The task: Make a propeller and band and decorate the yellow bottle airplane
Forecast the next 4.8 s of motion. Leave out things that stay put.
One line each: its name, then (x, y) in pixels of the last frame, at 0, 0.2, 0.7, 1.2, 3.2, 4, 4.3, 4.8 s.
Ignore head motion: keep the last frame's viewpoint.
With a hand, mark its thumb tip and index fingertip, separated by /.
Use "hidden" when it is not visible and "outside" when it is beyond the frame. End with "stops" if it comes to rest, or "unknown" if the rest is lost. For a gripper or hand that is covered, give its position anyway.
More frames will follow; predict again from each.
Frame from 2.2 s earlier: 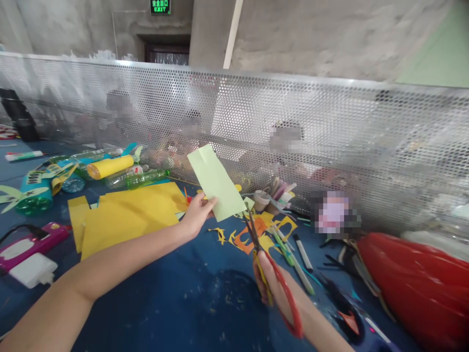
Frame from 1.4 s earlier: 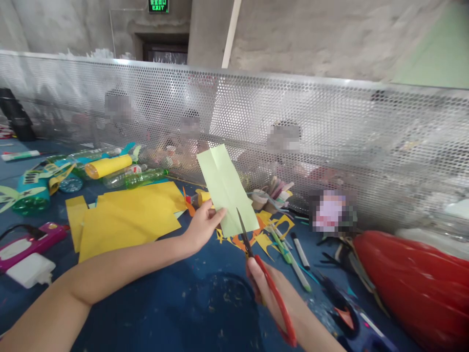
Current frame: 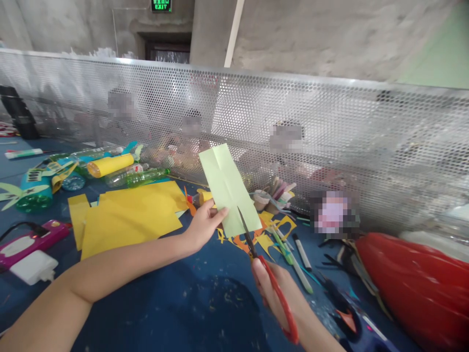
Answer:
light green paper piece: (229, 191) (229, 192) (229, 192) (230, 207) (235, 213) (232, 210) (227, 211) (235, 224)
left hand: (231, 208)/(230, 203) (231, 208)/(230, 203) (230, 208)/(230, 202) (224, 198)/(223, 190) (234, 213)/(231, 193) (230, 205)/(230, 191) (227, 199)/(227, 191) (235, 210)/(235, 200)

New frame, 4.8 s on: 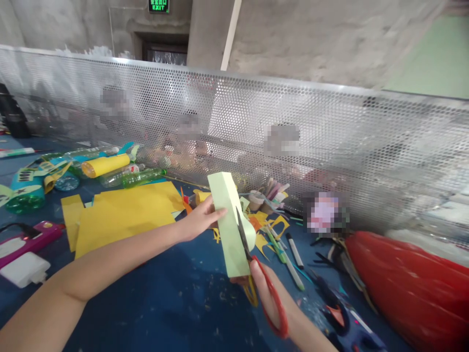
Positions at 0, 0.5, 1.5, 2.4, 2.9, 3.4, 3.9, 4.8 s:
light green paper piece: (230, 224) (232, 229) (231, 228) (225, 234) (229, 242) (231, 247) (234, 252) (227, 247)
left hand: (230, 210)/(230, 200) (233, 214)/(232, 203) (232, 214)/(232, 202) (219, 194)/(224, 196) (230, 205)/(234, 208) (232, 208)/(235, 211) (231, 209)/(233, 212) (225, 200)/(231, 205)
right hand: (248, 256)/(235, 276) (249, 256)/(242, 282) (248, 257)/(255, 291) (240, 262)/(241, 289) (244, 261)/(239, 284) (244, 259)/(243, 285) (245, 260)/(249, 287) (244, 261)/(246, 293)

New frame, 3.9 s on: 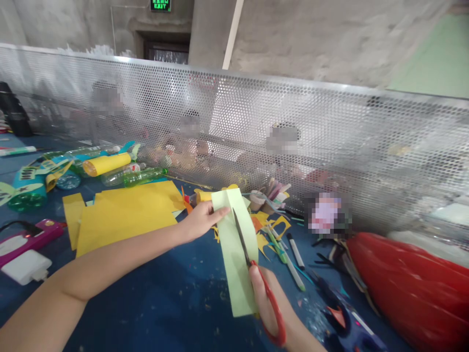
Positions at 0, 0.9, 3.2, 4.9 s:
left hand: (232, 208)/(235, 212) (227, 200)/(232, 204) (230, 207)/(234, 201) (228, 212)/(231, 197)

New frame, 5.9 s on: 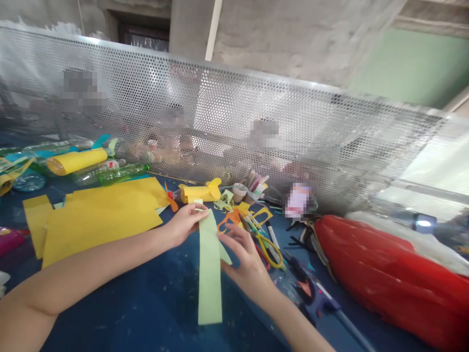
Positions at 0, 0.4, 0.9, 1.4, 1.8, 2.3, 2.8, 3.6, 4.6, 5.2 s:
light green paper piece: (210, 266) (208, 276) (209, 244) (210, 243) (214, 243) (218, 246) (218, 238) (218, 235) stops
left hand: (210, 210)/(207, 209) (208, 222)/(205, 222) (208, 220)/(205, 222) (207, 218)/(207, 223) (209, 220)/(211, 228) (216, 233)/(217, 238) (214, 224)/(215, 228) (211, 220)/(211, 224) stops
right hand: (225, 252)/(218, 235) (211, 268)/(204, 267) (216, 248)/(216, 255) (217, 245)/(218, 249) (221, 244)/(222, 250) (222, 243)/(225, 252) (231, 241)/(223, 237) (221, 245)/(225, 244) (224, 243)/(227, 245) (232, 238)/(227, 245)

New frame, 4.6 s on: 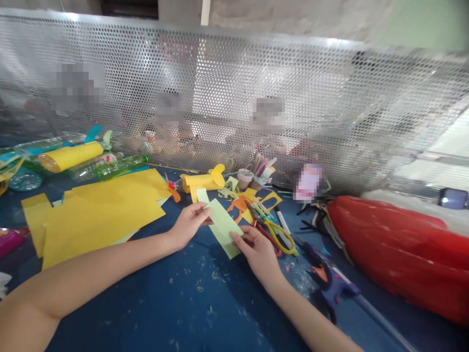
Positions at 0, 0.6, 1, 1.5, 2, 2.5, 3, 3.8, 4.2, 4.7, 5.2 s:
red and yellow scissors: (271, 229) (271, 229) (271, 229) (271, 229) (271, 229) (271, 229) (271, 229) (271, 229) (264, 227) (271, 220) (245, 232)
light green paper piece: (223, 222) (224, 222) (225, 220) (228, 220) (228, 229) (220, 211) (214, 208) (215, 211) (216, 211) (211, 198) (217, 192)
light green paper strip: (218, 227) (218, 227) (218, 227) (218, 227) (218, 227) (218, 227) (232, 209) (257, 190) (247, 196) stops
left hand: (216, 209)/(216, 213) (215, 208)/(215, 212) (215, 210)/(214, 213) (216, 212)/(216, 215) (221, 221)/(221, 222) (211, 207)/(211, 209) (206, 203)/(206, 204) (208, 205)/(208, 208) (208, 204)/(209, 206) (203, 194)/(205, 196) (206, 189)/(209, 190)
right hand: (231, 233)/(234, 234) (239, 227)/(234, 234) (236, 228)/(236, 235) (242, 224)/(243, 234) (246, 223)/(243, 230) (237, 231)/(233, 231) (248, 219)/(235, 211) (270, 196)/(273, 194) (267, 235)/(271, 232) (256, 226)/(265, 236) (248, 220)/(243, 242)

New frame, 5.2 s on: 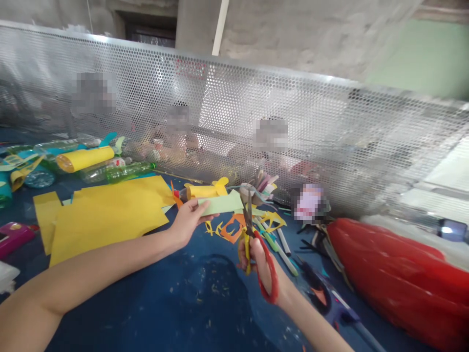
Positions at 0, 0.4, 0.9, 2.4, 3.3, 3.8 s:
red and yellow scissors: (254, 244) (285, 245) (274, 237) (251, 252) (249, 250) (246, 251)
light green paper piece: (221, 204) (232, 225) (228, 204) (231, 210) stops
left hand: (212, 201)/(214, 201) (225, 218)/(225, 220) (215, 203)/(217, 202) (221, 211)/(219, 206) stops
right hand: (251, 234)/(244, 256) (255, 232)/(264, 231) (264, 221)/(259, 242) (241, 246)/(242, 264) (243, 240)/(249, 265) (240, 242)/(251, 266)

